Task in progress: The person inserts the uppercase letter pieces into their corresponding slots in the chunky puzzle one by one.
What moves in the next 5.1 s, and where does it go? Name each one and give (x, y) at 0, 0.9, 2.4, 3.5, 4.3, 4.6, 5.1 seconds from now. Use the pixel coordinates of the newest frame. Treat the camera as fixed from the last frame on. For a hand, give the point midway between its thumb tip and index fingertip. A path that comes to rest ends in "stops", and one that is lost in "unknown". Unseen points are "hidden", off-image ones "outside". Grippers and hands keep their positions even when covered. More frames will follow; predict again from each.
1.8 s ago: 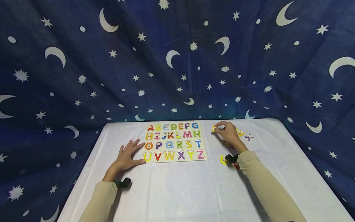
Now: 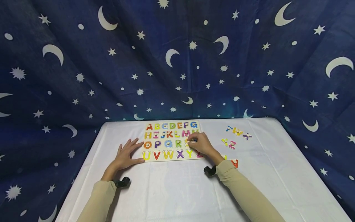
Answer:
blue letter T piece: (229, 128) (229, 128) hidden (228, 129) (227, 128) (221, 126) (211, 129)
right hand: (189, 143) (188, 144) (228, 127) (231, 129) (230, 128) (223, 127) (212, 130)

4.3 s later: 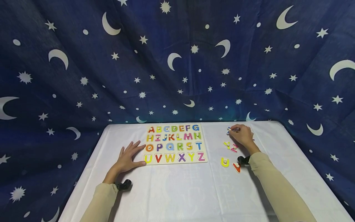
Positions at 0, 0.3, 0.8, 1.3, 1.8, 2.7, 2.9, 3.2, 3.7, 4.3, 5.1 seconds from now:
blue letter T piece: (229, 131) (223, 129) (213, 132) (201, 140) (199, 145) stops
right hand: (232, 131) (226, 130) (214, 133) (205, 141) (200, 146) (200, 146) (200, 146) (200, 146) (205, 142) (218, 152) (226, 163)

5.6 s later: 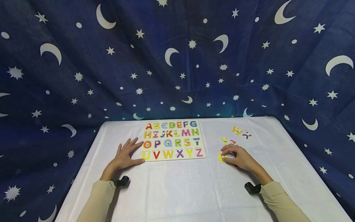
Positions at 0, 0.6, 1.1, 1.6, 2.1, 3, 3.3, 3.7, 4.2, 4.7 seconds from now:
yellow letter U piece: (222, 158) (215, 151) (197, 143) (177, 143) (157, 146) (146, 155) stops
right hand: (223, 159) (216, 152) (198, 143) (178, 143) (157, 146) (145, 156) stops

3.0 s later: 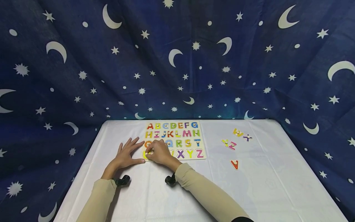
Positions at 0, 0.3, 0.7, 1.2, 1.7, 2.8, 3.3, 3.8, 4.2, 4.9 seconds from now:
right hand: (146, 156) (147, 156) (147, 156) (146, 156) (146, 156) (161, 148) (196, 144) (225, 156) (233, 163) (237, 164)

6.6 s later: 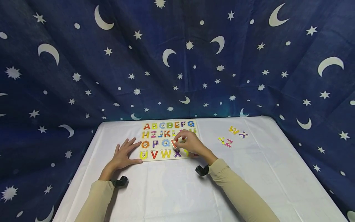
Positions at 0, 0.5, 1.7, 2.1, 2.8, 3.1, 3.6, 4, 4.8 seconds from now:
red letter V piece: (175, 144) (158, 149) (154, 154) stops
right hand: (175, 144) (158, 148) (153, 155) (154, 154) (179, 136) (201, 129) (225, 122) (234, 128) (236, 131)

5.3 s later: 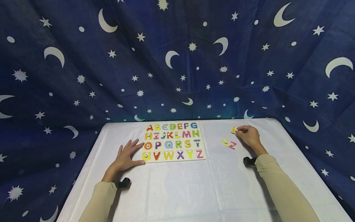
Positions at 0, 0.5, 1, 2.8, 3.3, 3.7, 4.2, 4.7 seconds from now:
yellow-orange letter W piece: (235, 130) (223, 127) (205, 128) (167, 156) stops
right hand: (239, 131) (227, 128) (207, 128) (169, 156) (169, 157) (169, 155) (190, 145) (225, 136)

